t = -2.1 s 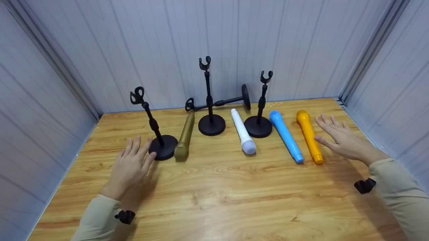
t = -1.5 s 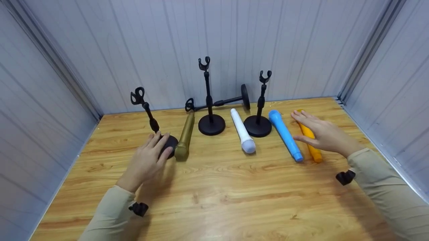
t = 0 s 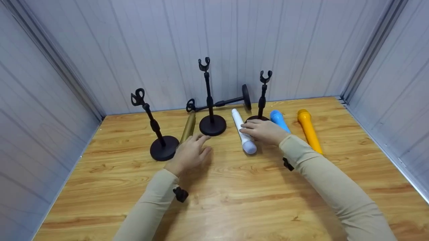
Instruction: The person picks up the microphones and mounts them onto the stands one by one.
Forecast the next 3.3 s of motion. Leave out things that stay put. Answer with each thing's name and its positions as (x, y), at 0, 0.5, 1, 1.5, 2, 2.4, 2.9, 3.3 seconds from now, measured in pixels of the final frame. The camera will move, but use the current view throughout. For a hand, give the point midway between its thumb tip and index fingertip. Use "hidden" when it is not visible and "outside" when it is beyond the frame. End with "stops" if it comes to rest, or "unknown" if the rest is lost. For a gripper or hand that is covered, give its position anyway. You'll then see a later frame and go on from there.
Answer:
white microphone: (243, 132) (242, 132) (241, 135) (243, 125) (247, 118) (252, 115) (259, 113) (261, 114)
left hand: (209, 141) (210, 144) (213, 146) (214, 146) (213, 146) (214, 144) (213, 141) (210, 121)
right hand: (244, 134) (241, 135) (237, 137) (237, 126) (239, 121) (244, 117) (251, 111) (253, 112)

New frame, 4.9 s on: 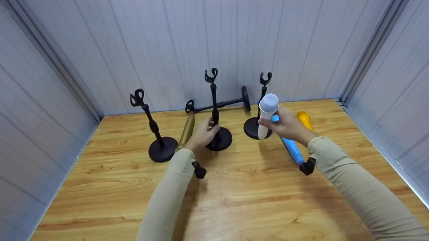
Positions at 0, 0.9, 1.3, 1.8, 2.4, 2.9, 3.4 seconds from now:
white microphone: (266, 116) (267, 120) (268, 121) (268, 121) (268, 117) (276, 96) (289, 68)
black microphone stand: (215, 114) (226, 128) (229, 129) (229, 129) (232, 128) (236, 129) (236, 130)
left hand: (216, 120) (227, 133) (229, 136) (229, 135) (231, 130) (235, 129) (236, 111)
right hand: (258, 114) (259, 119) (261, 116) (261, 119) (261, 113) (266, 95) (271, 69)

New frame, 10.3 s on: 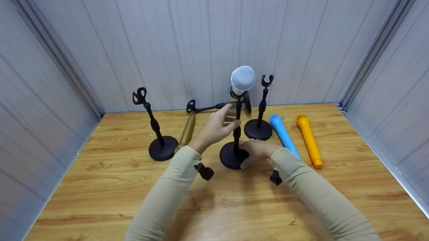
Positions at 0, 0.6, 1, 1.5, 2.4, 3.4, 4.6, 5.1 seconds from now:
white microphone: (241, 83) (241, 83) (242, 83) (240, 84) (239, 87) (240, 92) stops
left hand: (239, 113) (240, 128) (241, 130) (240, 127) (241, 122) (241, 123) (242, 126) (240, 128)

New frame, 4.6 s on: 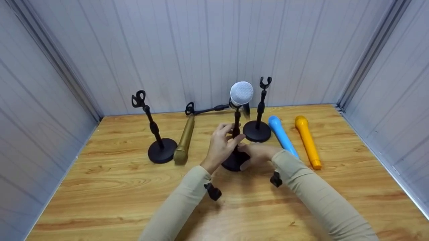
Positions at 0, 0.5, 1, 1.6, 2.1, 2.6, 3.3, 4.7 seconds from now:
left hand: (241, 128) (239, 130) (240, 131) (239, 130) (239, 131) (239, 130) (239, 131) (230, 153)

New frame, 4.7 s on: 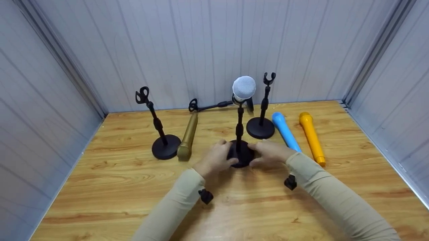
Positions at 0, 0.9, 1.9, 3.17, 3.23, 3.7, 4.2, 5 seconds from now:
white microphone: (242, 91) (233, 86) (210, 74) (205, 72) stops
black microphone stand: (239, 130) (232, 124) (214, 114) (210, 112) stops
left hand: (233, 150) (228, 149) (211, 137) stops
right hand: (245, 154) (240, 149) (222, 135) (246, 129) (253, 127) (280, 126) (282, 131) (282, 134)

